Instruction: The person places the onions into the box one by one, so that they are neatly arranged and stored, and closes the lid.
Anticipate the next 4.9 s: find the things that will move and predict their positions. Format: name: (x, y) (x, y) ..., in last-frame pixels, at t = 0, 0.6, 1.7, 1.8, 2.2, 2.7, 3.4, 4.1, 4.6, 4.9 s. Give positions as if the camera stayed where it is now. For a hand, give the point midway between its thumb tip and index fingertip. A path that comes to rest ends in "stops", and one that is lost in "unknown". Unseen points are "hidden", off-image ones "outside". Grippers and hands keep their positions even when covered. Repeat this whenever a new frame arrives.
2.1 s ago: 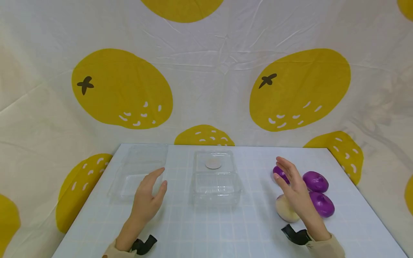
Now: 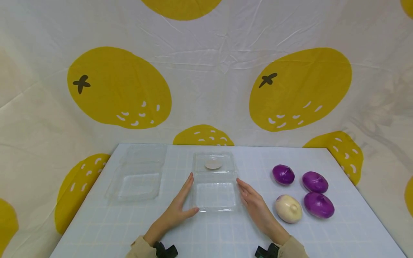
white onion: (288, 209) (288, 209) (288, 209) (288, 209) (288, 209) (288, 209) (287, 208) (275, 198) (264, 188) (257, 184)
right hand: (241, 188) (242, 187) (292, 181) (295, 183) (296, 196) (290, 208) (286, 208) (274, 197) (264, 188) (258, 184)

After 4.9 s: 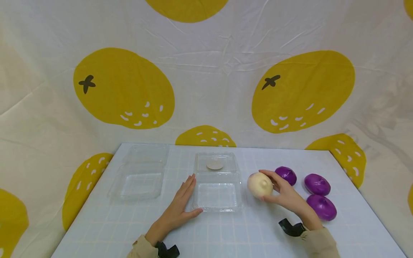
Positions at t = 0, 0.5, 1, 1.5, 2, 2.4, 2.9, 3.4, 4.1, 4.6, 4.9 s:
white onion: (259, 185) (249, 179) (236, 178) (222, 179) (212, 184) (208, 188) stops
right hand: (259, 185) (249, 180) (235, 178) (221, 179) (209, 183) (207, 188) (206, 191) (205, 190) (208, 190) (206, 188) (207, 187)

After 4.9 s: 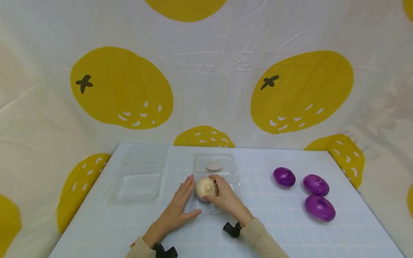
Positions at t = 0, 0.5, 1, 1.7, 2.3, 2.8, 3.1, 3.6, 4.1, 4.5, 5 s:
small purple onion: (284, 177) (284, 177) (284, 177) (284, 177) (284, 177) (284, 177) (284, 176) (284, 174) (282, 170) (278, 166) (271, 165)
right hand: (205, 188) (209, 183) (229, 166) (270, 155) (286, 161) (284, 171) (285, 175) (285, 176) (282, 170) (279, 166) (271, 164)

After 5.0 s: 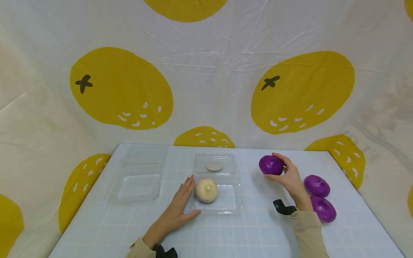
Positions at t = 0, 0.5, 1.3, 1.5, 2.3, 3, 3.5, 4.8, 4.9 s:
small purple onion: (271, 166) (260, 166) (240, 176) (237, 180) (228, 193) (227, 196) stops
right hand: (271, 164) (258, 166) (238, 177) (234, 182) (225, 195) (225, 197) (225, 198) (249, 165) (249, 167)

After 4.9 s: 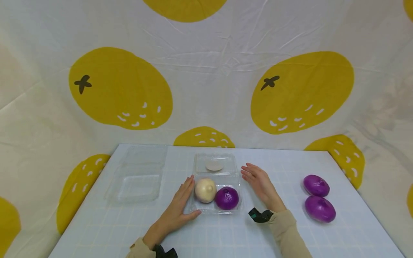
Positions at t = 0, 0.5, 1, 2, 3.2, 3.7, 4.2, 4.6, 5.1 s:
right hand: (249, 167) (241, 171) (237, 173) (237, 172) (237, 170) (237, 173) (239, 177) (244, 174) (246, 169)

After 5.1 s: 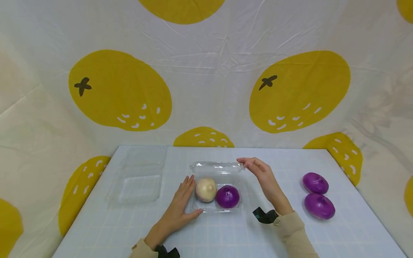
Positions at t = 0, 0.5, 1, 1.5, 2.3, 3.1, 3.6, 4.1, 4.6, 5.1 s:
small purple onion: (227, 197) (227, 197) (227, 197) (227, 197) (227, 197) (227, 197) (227, 197) (227, 197) (227, 194) (226, 188)
left hand: (197, 198) (191, 187) (190, 191) (190, 203) (193, 210) (197, 214) (198, 215) (196, 215) (197, 212) (197, 204)
right hand: (246, 167) (243, 175) (243, 188) (244, 194) (242, 212) (241, 213) (242, 214) (242, 214) (241, 211) (241, 204)

